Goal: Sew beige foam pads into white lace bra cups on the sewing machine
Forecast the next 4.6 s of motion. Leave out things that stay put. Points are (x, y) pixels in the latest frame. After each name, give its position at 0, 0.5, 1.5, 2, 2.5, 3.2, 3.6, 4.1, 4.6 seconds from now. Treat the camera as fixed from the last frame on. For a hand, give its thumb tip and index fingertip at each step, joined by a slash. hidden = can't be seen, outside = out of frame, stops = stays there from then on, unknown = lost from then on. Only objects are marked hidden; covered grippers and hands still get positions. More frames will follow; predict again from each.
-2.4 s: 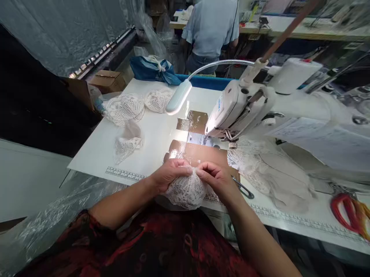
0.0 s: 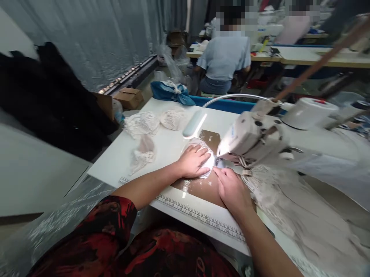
white lace bra cup with beige foam pad: (199, 156) (176, 165) (176, 165) (176, 166) (142, 160) stops
white lace bra cup with beige foam pad: (143, 153) (131, 155) (203, 193) (205, 216) (221, 197) (196, 220) (192, 212) (194, 207) (200, 201)
left hand: (209, 170)/(210, 155) (131, 159)/(134, 154) (192, 198)/(189, 198) (197, 185)/(197, 173) (168, 195)/(170, 166) (173, 223)/(191, 181) (178, 213)/(186, 202) (171, 180)/(188, 183) (180, 217)/(177, 219)
right hand: (221, 177)/(212, 168) (216, 178)/(212, 169) (199, 194)/(202, 172) (216, 201)/(211, 196) (198, 221)/(198, 225) (196, 216)/(194, 207) (203, 204)/(213, 206) (204, 205)/(203, 212) (220, 201)/(222, 206)

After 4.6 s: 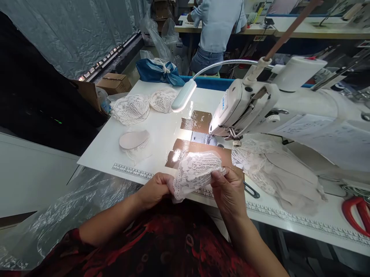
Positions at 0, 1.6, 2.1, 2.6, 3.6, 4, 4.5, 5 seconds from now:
white lace bra cup with beige foam pad: (195, 174) (189, 192) (182, 146) (193, 145) (192, 135) (193, 138) (195, 171) (194, 161)
left hand: (177, 191)/(174, 193) (197, 171)/(191, 175) (195, 144)/(193, 150) (209, 152)/(207, 156) (203, 143)/(207, 138) (192, 147)/(200, 149) (200, 163)/(205, 156) (201, 153)/(207, 144)
right hand: (213, 171)/(215, 176) (198, 172)/(199, 174) (225, 155)/(218, 154) (213, 157)/(207, 158) (218, 157)/(206, 149) (215, 155)/(207, 150) (216, 158)/(206, 152) (216, 154)/(208, 147)

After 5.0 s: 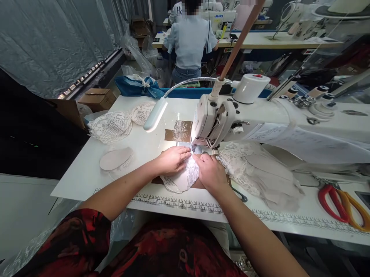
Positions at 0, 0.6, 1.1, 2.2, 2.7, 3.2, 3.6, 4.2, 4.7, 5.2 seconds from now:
white lace bra cup with beige foam pad: (182, 173) (179, 164) (178, 163) stops
left hand: (186, 164)/(191, 154) (185, 161)/(191, 154) (185, 161)/(183, 165) (184, 172)/(191, 170) (185, 173)/(191, 172) (185, 174)/(193, 170) (186, 173)/(192, 170) (186, 166)/(182, 169) (190, 175)/(191, 171) (191, 176)/(194, 170)
right hand: (201, 163)/(193, 156) (204, 163)/(195, 157) (204, 165)/(195, 163) (201, 172)/(195, 175) (201, 173)/(196, 176) (204, 170)/(195, 170) (200, 171)/(193, 172) (204, 171)/(195, 170) (200, 173)/(197, 176) (205, 172)/(197, 173)

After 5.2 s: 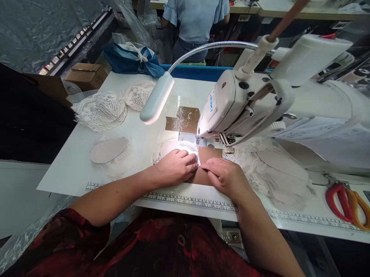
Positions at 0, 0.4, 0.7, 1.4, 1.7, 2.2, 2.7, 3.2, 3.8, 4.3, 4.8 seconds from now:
white lace bra cup with beige foam pad: (177, 155) (177, 155) (177, 155) (179, 158) (180, 158) (180, 158) (179, 159) (179, 158) (179, 157) (179, 155) (178, 148)
left hand: (195, 172)/(197, 165) (193, 170)/(196, 164) (198, 167)/(199, 159) (193, 153)/(194, 151) (191, 147)/(188, 150) (192, 145)/(187, 149) (191, 146)/(189, 150) (193, 148)/(193, 149) (194, 152)/(195, 144) (190, 158)/(195, 151) (189, 150)/(195, 145)
right hand: (210, 168)/(201, 169) (207, 166)/(199, 166) (207, 167)/(199, 166) (207, 167)/(200, 168) (206, 166)/(200, 167) (206, 165)/(200, 167) (206, 165)/(201, 168) (205, 165)/(201, 167) (206, 163)/(199, 164) (206, 163)/(199, 164) (204, 159)/(199, 160)

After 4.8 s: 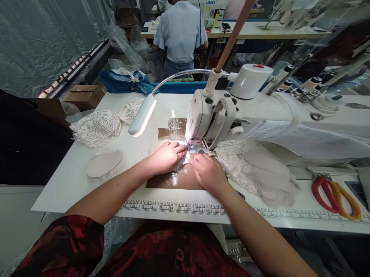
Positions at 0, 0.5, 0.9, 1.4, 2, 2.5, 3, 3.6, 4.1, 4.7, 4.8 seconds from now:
white lace bra cup with beige foam pad: (171, 156) (170, 150) (170, 147) (168, 145) (175, 169) (173, 168) (172, 167) (172, 166) (173, 161) (173, 158) (173, 158)
right hand: (196, 165)/(191, 166) (196, 161)/(189, 159) (197, 161)/(188, 154) (199, 162)/(190, 155) (195, 167)/(188, 166) (194, 169)/(187, 169) (196, 168)/(189, 166) (197, 165)/(188, 161) (197, 165)/(188, 162) (194, 163)/(188, 157) (194, 162)/(188, 157)

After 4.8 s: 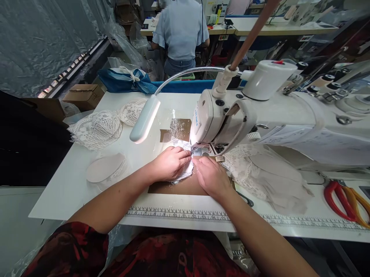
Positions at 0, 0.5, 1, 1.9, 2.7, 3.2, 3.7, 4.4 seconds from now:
white lace bra cup with beige foam pad: (176, 161) (176, 153) (175, 151) (175, 152) (174, 151) (174, 150) (174, 149) (174, 143)
left hand: (186, 165)/(192, 158) (188, 162)/(192, 158) (186, 161)/(189, 155) (188, 165)/(191, 160) (186, 162)/(186, 161) (188, 169)/(190, 166) (188, 166)/(186, 167) (184, 155)/(186, 150)

